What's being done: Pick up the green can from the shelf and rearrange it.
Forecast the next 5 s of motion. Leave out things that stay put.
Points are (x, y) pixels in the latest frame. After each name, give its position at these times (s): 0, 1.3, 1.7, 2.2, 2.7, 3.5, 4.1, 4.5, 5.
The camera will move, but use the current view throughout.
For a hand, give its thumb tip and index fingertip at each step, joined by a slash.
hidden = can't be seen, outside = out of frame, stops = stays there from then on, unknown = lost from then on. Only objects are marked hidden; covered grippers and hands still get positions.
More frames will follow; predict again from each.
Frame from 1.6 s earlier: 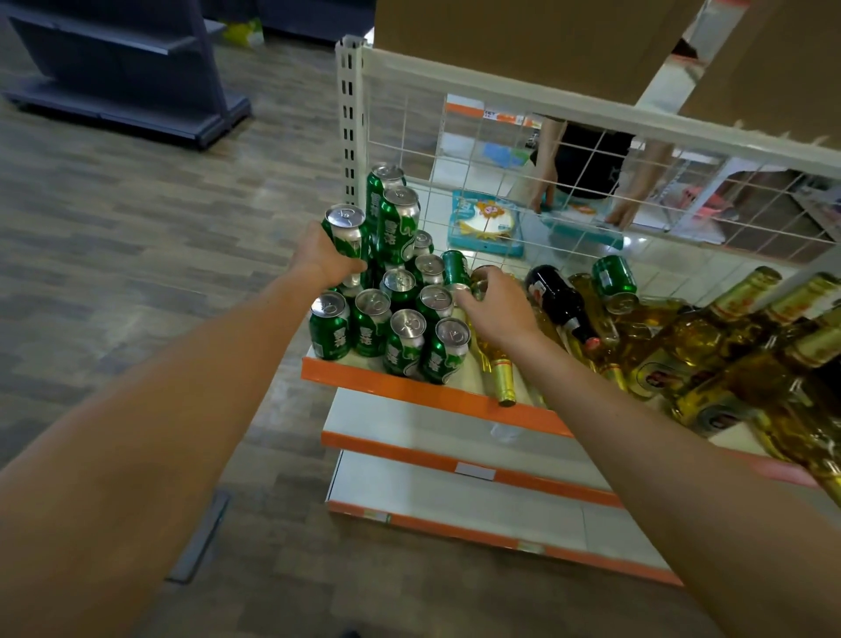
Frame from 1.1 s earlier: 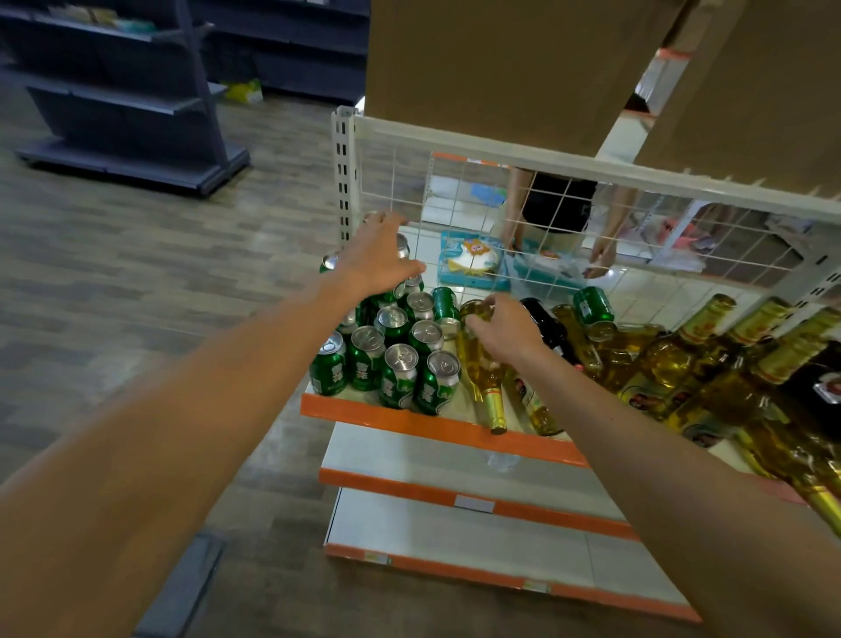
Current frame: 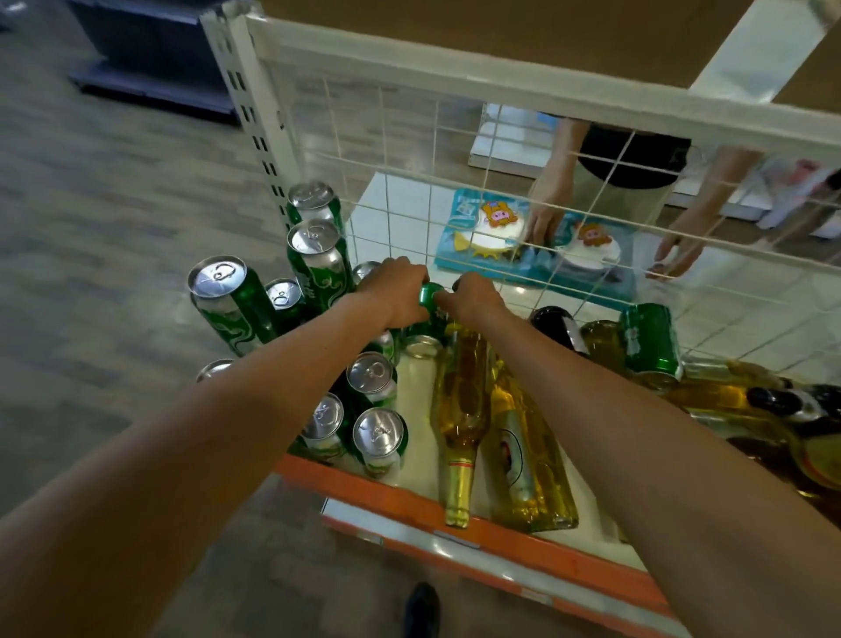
green soda can: (426, 320) (406, 302) (231, 308) (307, 308) (314, 302) (315, 310) stops
green soda can: (650, 343) (650, 343) (650, 343) (650, 343) (650, 343) (650, 343) (652, 331) (643, 327) (654, 346)
left hand: (429, 315)/(426, 276) (357, 334)/(338, 258) (270, 396)/(253, 311) (351, 357)/(297, 315) (345, 339)/(290, 301) (348, 339)/(277, 268) (577, 361)/(577, 292) (609, 339)/(615, 294) (577, 346)/(586, 287)
right hand: (437, 293)/(455, 305) (354, 289)/(426, 254) (168, 338)/(250, 267) (415, 352)/(444, 352) (448, 384)/(469, 380) (491, 397)/(524, 387) (625, 356)/(672, 347) (625, 345)/(678, 345) (634, 343)/(697, 352)

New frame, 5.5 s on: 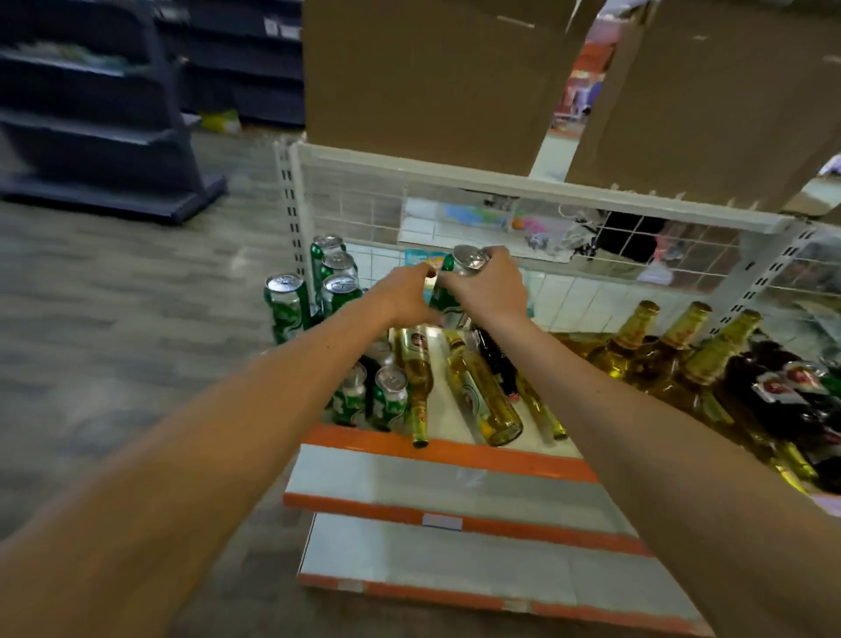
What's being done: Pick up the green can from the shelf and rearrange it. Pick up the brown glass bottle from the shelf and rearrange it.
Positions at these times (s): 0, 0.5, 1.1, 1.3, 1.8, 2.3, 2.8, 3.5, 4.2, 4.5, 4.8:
green soda can: (457, 279) (292, 297) (267, 325) (264, 325) (273, 329) stops
left hand: (447, 320)/(433, 272) (309, 339)/(291, 311) (289, 353)/(259, 337) (285, 351)/(250, 331) (306, 280)/(263, 233) (482, 326)/(468, 281) (525, 349)/(516, 316) (623, 337)/(619, 299) (772, 349)/(763, 306) outside outside
right hand: (438, 270)/(477, 258) (261, 297)/(306, 266) (328, 308)/(353, 300) (339, 316)/(362, 307) (375, 318)/(400, 308) (511, 325)/(530, 321) (547, 341)/(560, 339) (605, 354)/(613, 363) (758, 433)/(761, 432) outside outside

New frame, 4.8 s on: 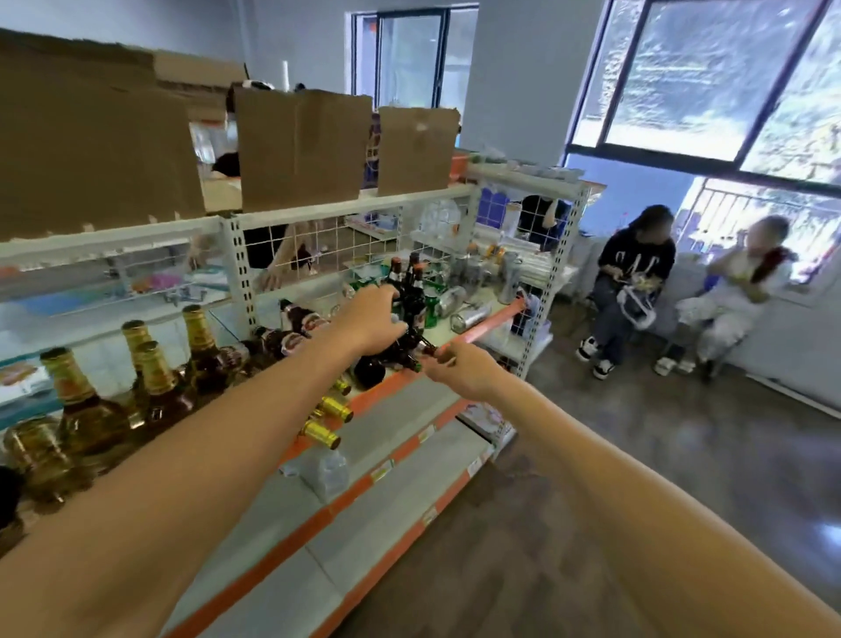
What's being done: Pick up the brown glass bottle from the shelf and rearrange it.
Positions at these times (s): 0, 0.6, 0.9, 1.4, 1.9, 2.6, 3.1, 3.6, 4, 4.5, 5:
green soda can: hidden (386, 317) (386, 317) (379, 307) (384, 282) (141, 272) outside outside outside outside outside
left hand: (407, 321)/(395, 291) (395, 288)/(387, 275) (385, 293)/(375, 285) (369, 306)/(367, 296) (349, 284)/(338, 271) (91, 307)/(42, 277) outside outside outside outside outside
right hand: (426, 368)/(444, 369) (417, 315)/(427, 321) (397, 309)/(410, 311) (377, 318)/(393, 319) (376, 274)/(390, 269) (110, 256)/(124, 229) outside outside outside outside outside

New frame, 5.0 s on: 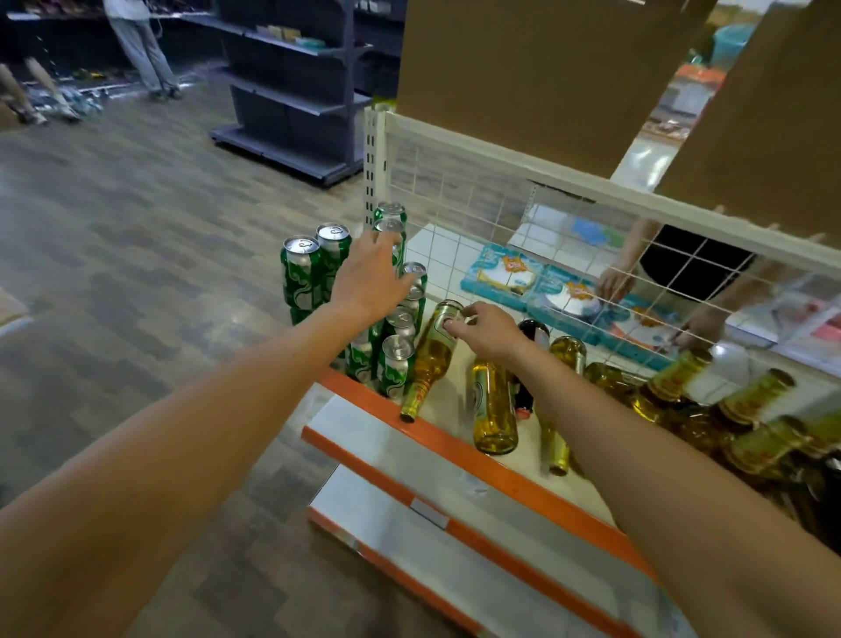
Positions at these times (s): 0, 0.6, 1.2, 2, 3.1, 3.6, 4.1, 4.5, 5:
golden-brown glass bottle: (493, 405) (493, 405) (487, 405) (515, 387) (559, 405) stops
golden-brown glass bottle: (432, 353) (432, 353) (432, 353) (432, 353) (432, 353) (432, 353) (433, 356) (438, 362) (483, 347)
left hand: (415, 271)/(399, 235) (514, 326)/(507, 300) (494, 355)/(479, 340) (522, 383)/(507, 365) (476, 348)/(484, 321) (437, 320)/(445, 307) (445, 324)/(452, 317) (440, 330)/(450, 328) (454, 367)/(462, 343)
right hand: (446, 321)/(462, 322) (531, 331)/(546, 332) (485, 333)/(494, 337) (519, 310)/(534, 312) (520, 310)/(525, 293) (450, 349)/(461, 341) (430, 366)/(434, 383) (422, 372)/(432, 398) (497, 340)/(512, 339)

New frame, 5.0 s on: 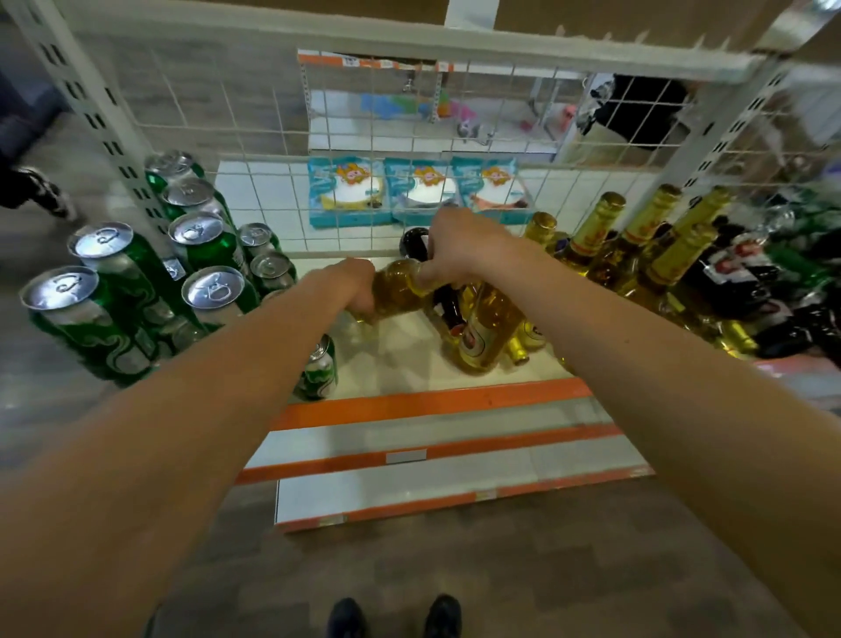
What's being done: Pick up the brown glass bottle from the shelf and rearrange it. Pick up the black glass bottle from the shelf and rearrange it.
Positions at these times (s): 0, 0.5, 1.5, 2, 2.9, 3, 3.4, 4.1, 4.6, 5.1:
golden-brown glass bottle: (397, 288) (448, 325) stops
black glass bottle with red cap: (440, 292) (440, 292) (435, 273) (435, 274) (423, 250) (418, 242) (373, 239) (378, 285) stops
left hand: (376, 325)/(367, 294) (439, 368)/(423, 353) (415, 254)/(426, 238) (424, 253)/(439, 231) (394, 269)/(390, 238) (391, 274)/(377, 249) (330, 258)/(339, 240) (362, 207)/(358, 197) (482, 213)/(483, 201) (485, 242)/(493, 228)
right hand: (424, 279)/(442, 270) (449, 282)/(455, 256) (442, 235)/(461, 239) (440, 288)/(455, 292) (441, 254)/(457, 246) (437, 237)/(452, 222) (370, 213)/(378, 206) (395, 170)/(403, 170) (494, 198)/(499, 199) (504, 216)/(506, 211)

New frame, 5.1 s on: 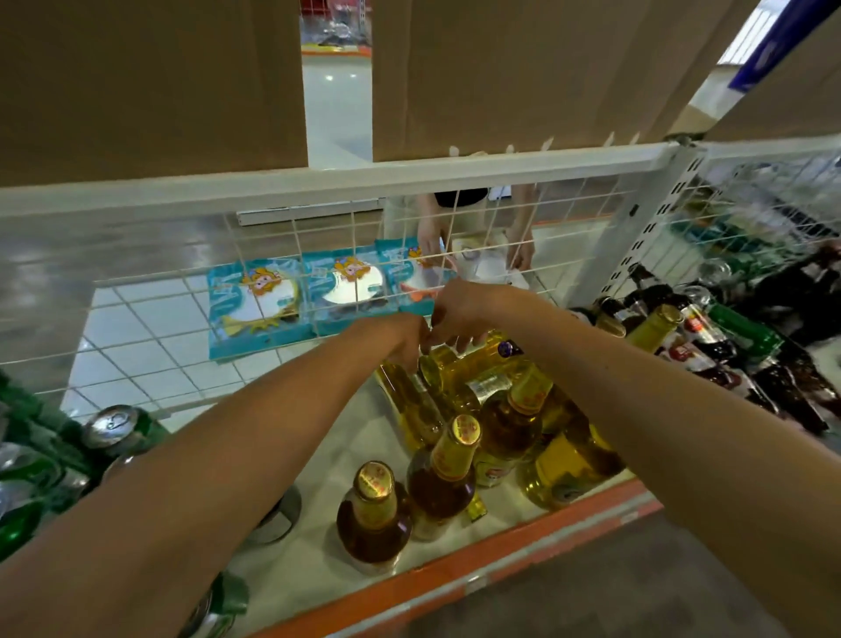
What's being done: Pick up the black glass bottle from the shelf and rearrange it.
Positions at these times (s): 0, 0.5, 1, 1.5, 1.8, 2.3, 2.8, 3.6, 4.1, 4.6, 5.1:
green soda can: hidden hidden (736, 333) (736, 333) (736, 333) (729, 332) (755, 315) (731, 220) (285, 506) outside outside
left hand: (414, 372)/(422, 345) (459, 326)/(468, 305) (708, 283)/(694, 264) outside outside/(831, 335) (736, 328)/(737, 309) (747, 317)/(745, 289) (754, 348)/(687, 250) outside/(55, 585) outside outside
right hand: (429, 345)/(433, 332) (479, 273)/(492, 277) (816, 283)/(821, 276) outside outside (771, 345)/(775, 334) (797, 322)/(802, 301) outside/(839, 164) outside/(324, 468) outside outside

